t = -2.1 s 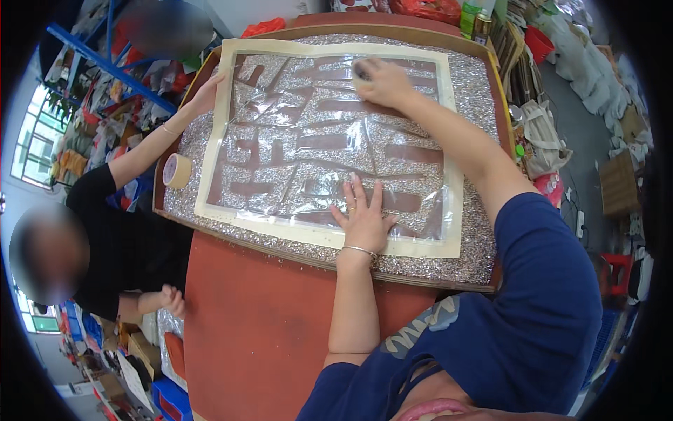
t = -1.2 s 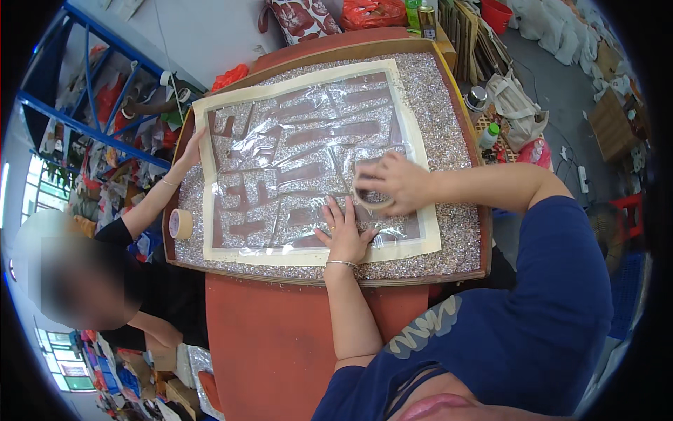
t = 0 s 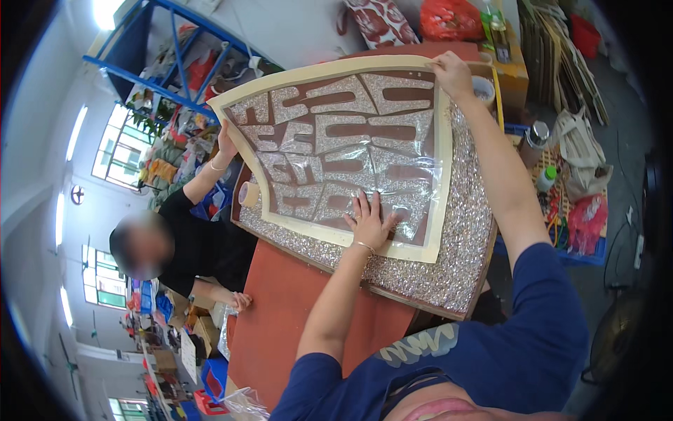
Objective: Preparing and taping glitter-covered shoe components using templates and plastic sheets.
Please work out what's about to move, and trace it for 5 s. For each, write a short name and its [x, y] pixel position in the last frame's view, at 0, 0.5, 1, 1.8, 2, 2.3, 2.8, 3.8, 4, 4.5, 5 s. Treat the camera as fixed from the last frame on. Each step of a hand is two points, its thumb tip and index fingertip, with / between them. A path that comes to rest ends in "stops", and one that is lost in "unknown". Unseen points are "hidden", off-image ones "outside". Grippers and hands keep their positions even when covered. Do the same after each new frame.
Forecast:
brown template with taped border: [339, 153] [266, 144] [330, 97] [268, 333] [294, 342] [304, 350] [323, 335] [315, 333] [313, 331] [305, 332] [306, 329]
clear plastic sheet with rhinestone shapes: [341, 155] [271, 138] [340, 90] [270, 333] [294, 346] [304, 353] [316, 348] [304, 351] [301, 351] [298, 345] [301, 350]
left hand: [395, 213]/[371, 193] [330, 5]/[332, 12] [239, 0]/[243, 1] [271, 379]/[246, 374] [283, 393]/[269, 390] [297, 399]/[290, 393] [295, 399]/[296, 398] [319, 418]/[322, 416] outside/[321, 420] [324, 418]/[325, 420] outside
right hand: [428, 64]/[431, 63] [355, 40]/[344, 25] [441, 106]/[444, 104] [320, 347]/[309, 348] [369, 362]/[360, 364] [342, 337]/[323, 328] [332, 338]/[321, 317] [318, 418]/[328, 417] outside/[323, 416] [315, 401]/[322, 396] [287, 345]/[296, 342]

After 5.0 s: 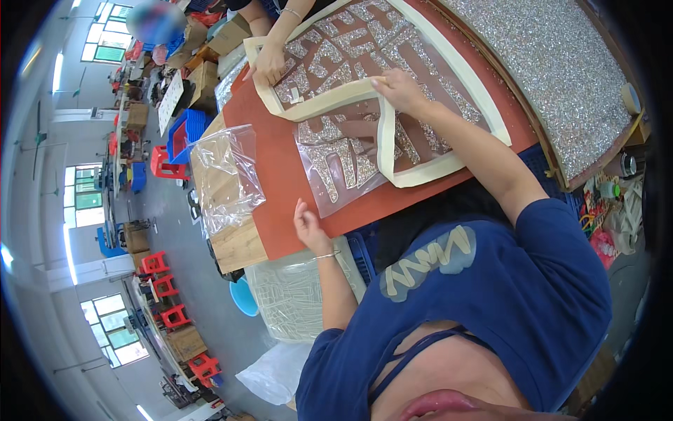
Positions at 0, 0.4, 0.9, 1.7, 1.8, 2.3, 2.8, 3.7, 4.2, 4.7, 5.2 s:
brown template with taped border: [384, 84] [375, 105] [376, 101] [379, 89] [378, 92] [369, 98] [369, 91] [369, 88] [357, 106] [362, 93] [368, 88]
left hand: [305, 211]/[302, 204] [321, 161]/[306, 153] [346, 150]/[349, 151] [348, 149]/[339, 146] [351, 150]/[343, 148] [357, 152]/[353, 146] [349, 144]/[342, 137] [352, 134]/[339, 133] [351, 132]/[341, 130] [344, 136]/[337, 120] [336, 135]/[318, 125]
right hand: [373, 78]/[379, 85] [361, 158]/[364, 155] [383, 164]/[386, 162] [362, 117]/[368, 117] [365, 131]/[372, 131] [351, 130]/[343, 117] [344, 119]/[342, 115] [327, 120]/[328, 119] [360, 108]/[350, 101] [383, 124]/[362, 113] [361, 130]/[351, 109]

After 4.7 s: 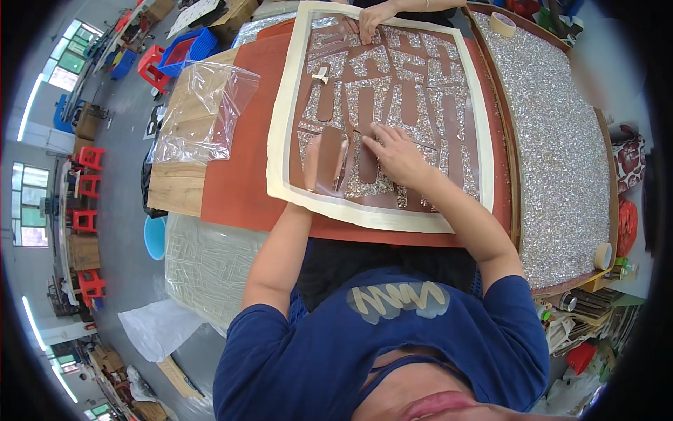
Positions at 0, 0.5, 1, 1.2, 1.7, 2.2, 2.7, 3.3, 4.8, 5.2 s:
brown template with taped border: [384, 116] [390, 115] [396, 111] [399, 109] [395, 115] [393, 112] [409, 117] [412, 128] [435, 129] [445, 130]
left hand: [341, 144]/[345, 126] [334, 138]/[322, 118] [359, 161]/[357, 138] [374, 152]/[369, 128] [367, 162]/[368, 134] [369, 153]/[369, 126] [386, 145]/[393, 122] [383, 163]/[383, 142] [402, 182]/[406, 159] [396, 189]/[408, 170]
right hand: [383, 155]/[371, 134] [358, 147]/[361, 123] [372, 119]/[374, 114] [375, 114]/[377, 111] [396, 124]/[393, 120] [384, 131]/[382, 117] [398, 125]/[401, 114] [380, 227]/[382, 214] [428, 203]/[427, 195] [432, 220]/[436, 200]

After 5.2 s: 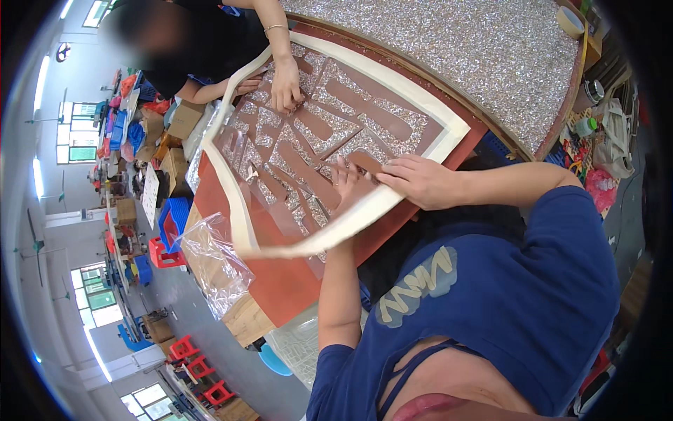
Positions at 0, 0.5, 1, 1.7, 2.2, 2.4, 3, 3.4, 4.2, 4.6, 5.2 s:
brown template with taped border: [326, 132] [311, 130] [297, 152] [315, 159] [315, 159] [315, 159] [307, 160] [310, 157] [329, 154] [323, 161] [319, 167]
left hand: [375, 182]/[367, 162] [393, 178]/[381, 152] [409, 156]/[403, 142] [420, 132]/[409, 113] [409, 148]/[390, 130] [417, 149]/[388, 130] [414, 148]/[395, 129] [419, 146]/[395, 130] [417, 146]/[387, 129] stops
right hand: [406, 185]/[390, 171] [403, 133]/[397, 134] [403, 122]/[380, 128] outside/[337, 4] [398, 28]/[383, 40] [410, 114]/[406, 108] [439, 165]/[416, 145] [439, 153]/[426, 139] [425, 130]/[416, 126] [422, 126]/[420, 127] [420, 132]/[412, 128]

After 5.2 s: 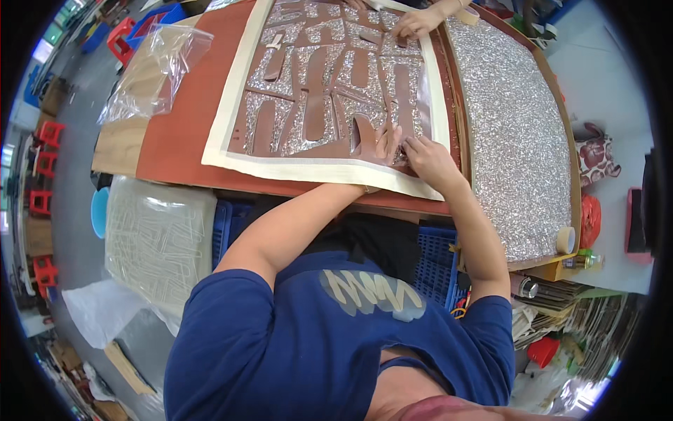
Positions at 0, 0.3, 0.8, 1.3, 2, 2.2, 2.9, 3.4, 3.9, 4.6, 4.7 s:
brown template with taped border: [334, 86] [342, 81] [350, 74] [357, 72] [349, 74] [346, 74] [357, 38] [348, 54] [342, 66] [348, 72] [353, 73]
left hand: [401, 163]/[397, 129] [400, 163]/[402, 133] [420, 180]/[418, 152] [416, 180]/[417, 145] [408, 166]/[413, 133] [406, 169]/[413, 137] [416, 184]/[419, 151] unknown
right hand: [415, 159]/[413, 150] [439, 131]/[442, 131] [448, 171]/[442, 156] [503, 127]/[500, 118] [438, 127]/[463, 102] [444, 128]/[454, 125] [482, 29]/[467, 29] [470, 68]/[451, 67] [456, 75]/[436, 87] [442, 97]/[432, 98] [443, 93]/[432, 95]

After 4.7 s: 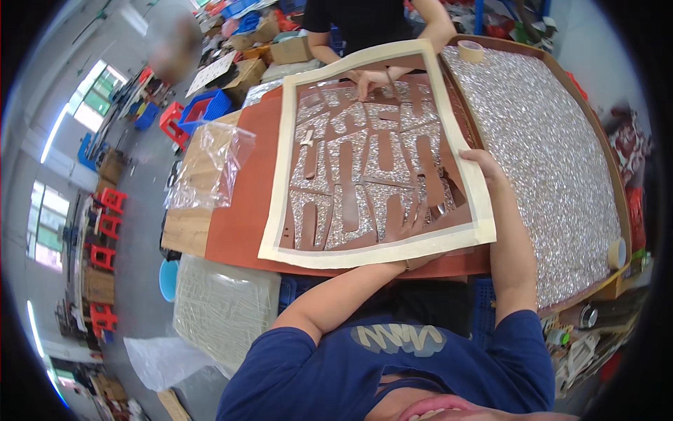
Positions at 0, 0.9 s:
right hand: [459, 151]/[450, 155] [443, 150]/[435, 142]

